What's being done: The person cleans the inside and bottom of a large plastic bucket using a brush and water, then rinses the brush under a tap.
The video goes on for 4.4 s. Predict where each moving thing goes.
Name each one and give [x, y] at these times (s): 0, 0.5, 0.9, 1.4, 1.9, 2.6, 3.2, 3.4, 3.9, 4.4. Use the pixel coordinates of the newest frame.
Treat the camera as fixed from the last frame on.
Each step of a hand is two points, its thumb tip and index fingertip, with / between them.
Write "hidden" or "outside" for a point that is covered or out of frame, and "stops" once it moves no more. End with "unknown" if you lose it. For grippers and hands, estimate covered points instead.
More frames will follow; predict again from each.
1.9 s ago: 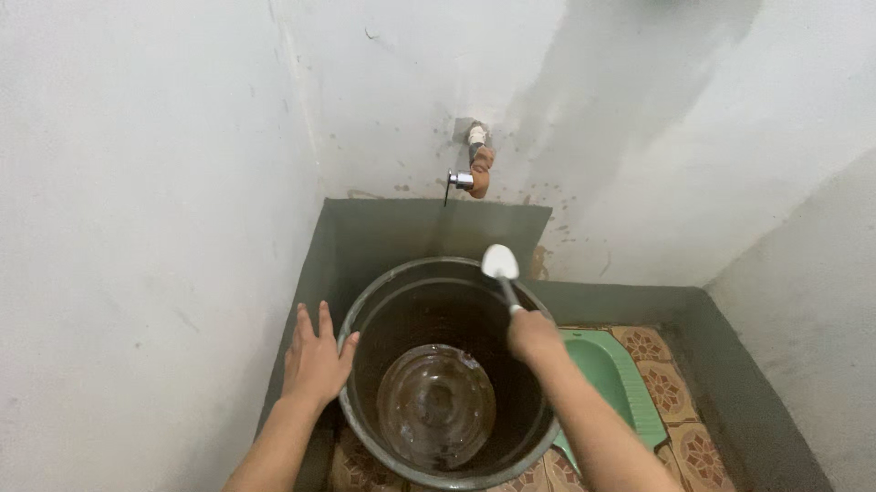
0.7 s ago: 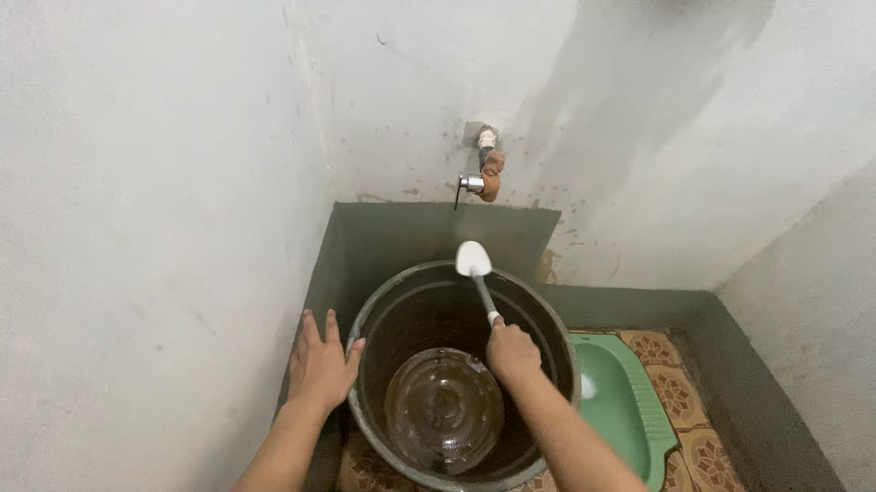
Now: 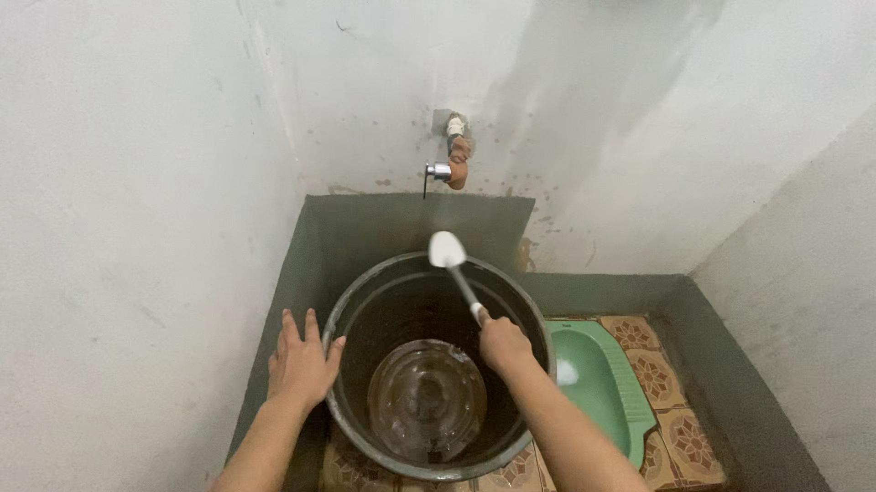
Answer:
white and grey long-handled scrub brush: [468, 295] [556, 353] [509, 324] [413, 335] [504, 309] [515, 317] [575, 330] [581, 348] [586, 369] [593, 378]
left hand: [339, 340]/[305, 313] [347, 346]/[309, 318] [330, 375]/[288, 346] [302, 395]/[260, 368] [310, 398]/[270, 368] [310, 394]/[270, 365] [353, 393]/[320, 358] [353, 397]/[325, 361] [362, 399]/[328, 353] [375, 416]/[336, 372]
right hand: [490, 331]/[484, 313] [593, 398]/[579, 368] [535, 354]/[528, 342] [441, 390]/[435, 372] [513, 356]/[516, 345] [530, 355]/[536, 365] [599, 360]/[599, 345] [609, 379]/[609, 362] [618, 402]/[607, 379] [626, 413]/[611, 384]

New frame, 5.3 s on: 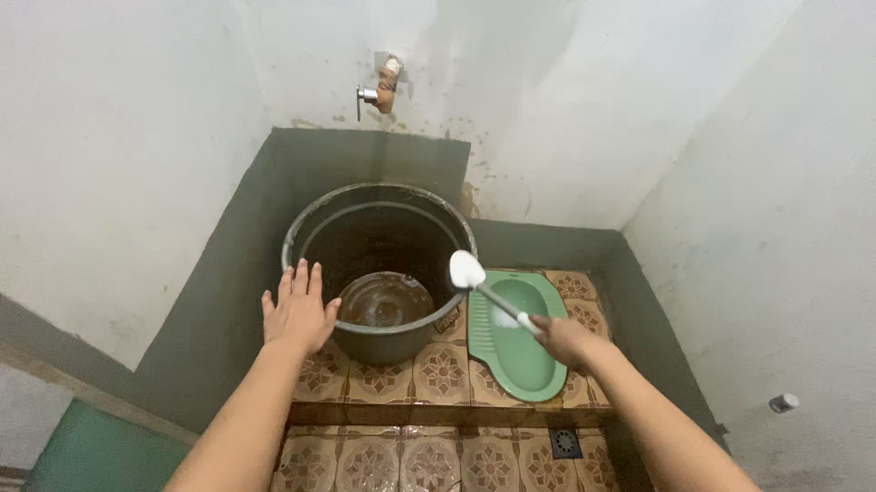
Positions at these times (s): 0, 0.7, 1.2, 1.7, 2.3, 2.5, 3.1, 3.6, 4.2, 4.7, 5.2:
white and grey long-handled scrub brush: [508, 307] [489, 318] [490, 355] [468, 362] [461, 359] [426, 361] [499, 314] [504, 302] [511, 287] [517, 307] [502, 331]
left hand: [334, 300]/[314, 263] [291, 313]/[265, 277] [274, 317]/[252, 278] [267, 328]/[247, 290] [267, 333]/[246, 297] [286, 330]/[265, 293] [315, 307]/[289, 274] [313, 302]/[287, 272] [314, 297]/[285, 269] [307, 297]/[278, 269] [290, 321]/[262, 287]
right hand: [537, 336]/[531, 318] [515, 355]/[509, 333] [515, 388]/[507, 365] [489, 398]/[485, 379] [476, 390]/[476, 371] [455, 387]/[460, 391] [522, 343]/[515, 327] [529, 332]/[526, 312] [534, 315]/[529, 298] [551, 326]/[543, 309] [524, 360]/[525, 340]

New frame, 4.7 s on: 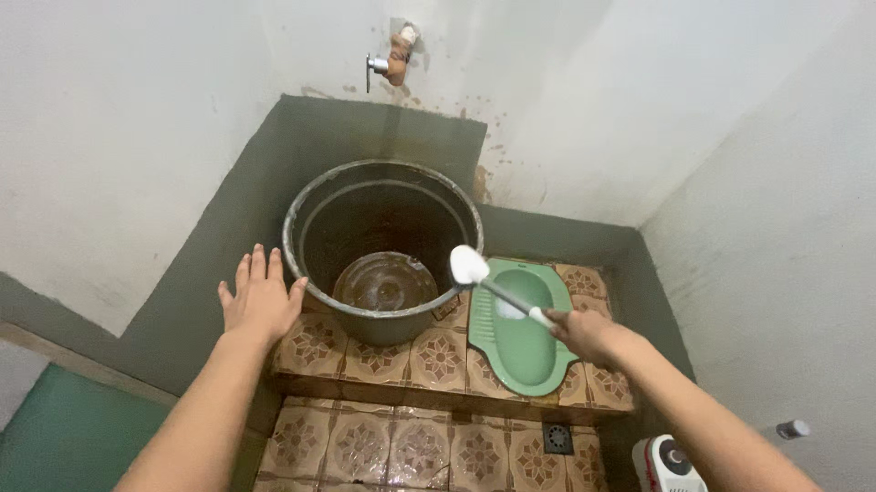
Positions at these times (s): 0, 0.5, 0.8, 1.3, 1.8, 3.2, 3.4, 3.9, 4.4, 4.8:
white and grey long-handled scrub brush: [519, 303] [502, 327] [455, 349] [482, 360] [472, 354] [499, 221] [465, 247] [454, 216] [450, 210] [472, 235]
left hand: [301, 280]/[273, 249] [281, 304]/[254, 267] [248, 334]/[225, 293] [244, 335]/[222, 291] [256, 328]/[233, 284] [276, 264]/[242, 234] [270, 249]/[239, 221] [261, 225]/[238, 201] [272, 228]/[252, 206] [277, 230]/[256, 208]
right hand: [552, 326]/[546, 307] [522, 359]/[524, 338] [481, 385]/[483, 362] [489, 404]/[494, 384] [481, 391]/[485, 368] [524, 258]/[535, 261] [495, 270]/[502, 267] [478, 226]/[469, 219] [488, 243]/[473, 228] [501, 261]/[496, 251]

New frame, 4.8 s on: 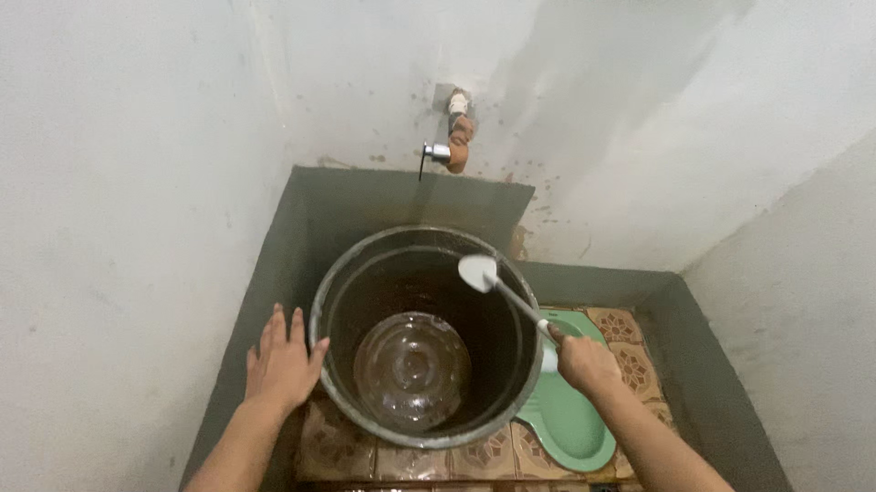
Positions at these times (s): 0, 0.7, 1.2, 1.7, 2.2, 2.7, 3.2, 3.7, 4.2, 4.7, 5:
white and grey long-handled scrub brush: [528, 312] [540, 319] [493, 282] [488, 293] [498, 296] [497, 296] [508, 299] [487, 287] [427, 300] [434, 308] [384, 315]
left hand: [322, 339]/[293, 309] [328, 336]/[298, 305] [322, 334]/[293, 305] [317, 327]/[291, 300] [313, 324]/[286, 296] [310, 325]/[284, 297] [303, 328]/[279, 288] [307, 330]/[283, 291] [308, 334]/[285, 296] [297, 334]/[271, 298] [297, 335]/[270, 300]
right hand: [566, 346]/[555, 330] [576, 356]/[563, 333] [531, 329]/[508, 299] [520, 326]/[508, 309] [533, 333]/[517, 312] [533, 328]/[519, 308] [544, 328]/[529, 310] [523, 316]/[511, 298] [443, 335]/[447, 315] [448, 334]/[443, 340] [398, 345]/[401, 342]

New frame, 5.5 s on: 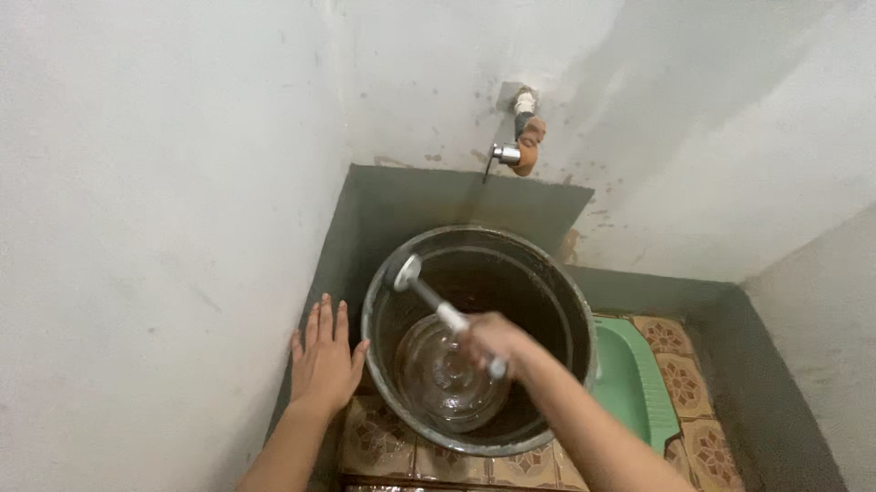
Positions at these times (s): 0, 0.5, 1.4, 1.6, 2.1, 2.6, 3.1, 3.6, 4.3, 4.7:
white and grey long-handled scrub brush: [441, 307] [445, 285] [439, 350] [464, 394] [615, 365] [591, 360] [563, 339] [545, 339] [509, 357] [502, 350]
left hand: [366, 343]/[341, 304] [361, 350]/[334, 309] [376, 391]/[342, 344] [377, 393]/[344, 343] [379, 410]/[350, 359] [377, 411]/[348, 365] [388, 407]/[365, 367] [396, 402]/[375, 356] [427, 364]/[397, 332] [421, 353]/[392, 326]
right hand: [461, 340]/[454, 329] [448, 310]/[448, 313] [458, 374]/[457, 373] [495, 405]/[497, 407] [668, 391]/[646, 376] [615, 389]/[613, 386] [614, 377]/[612, 371] [590, 370]/[590, 363] [534, 368]/[535, 364] [512, 366]/[520, 364]

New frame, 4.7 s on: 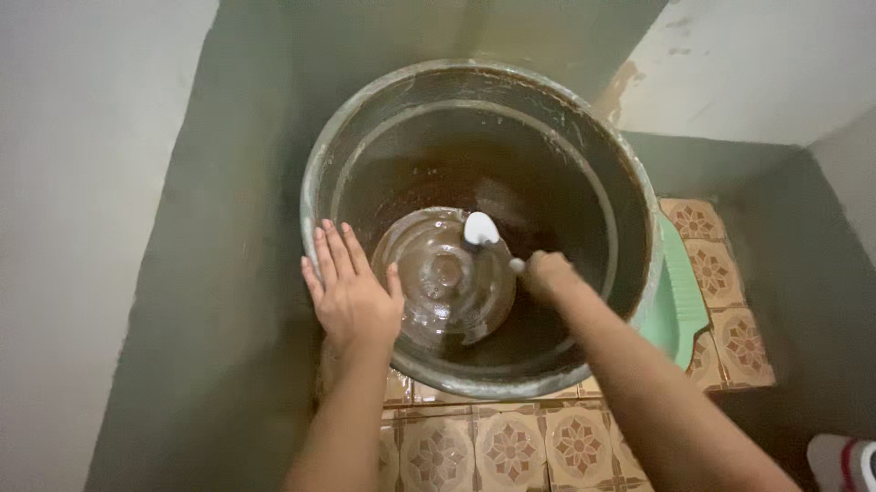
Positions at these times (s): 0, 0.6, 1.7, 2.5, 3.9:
white and grey long-handled scrub brush: [508, 256] [466, 259] [591, 134] [608, 55] [759, 63]
left hand: [391, 265]/[340, 226] [383, 257]/[339, 222] [419, 1]/[366, 3] outside outside
right hand: [522, 276]/[532, 273] [504, 285]/[507, 289] [664, 86]/[654, 82] outside outside

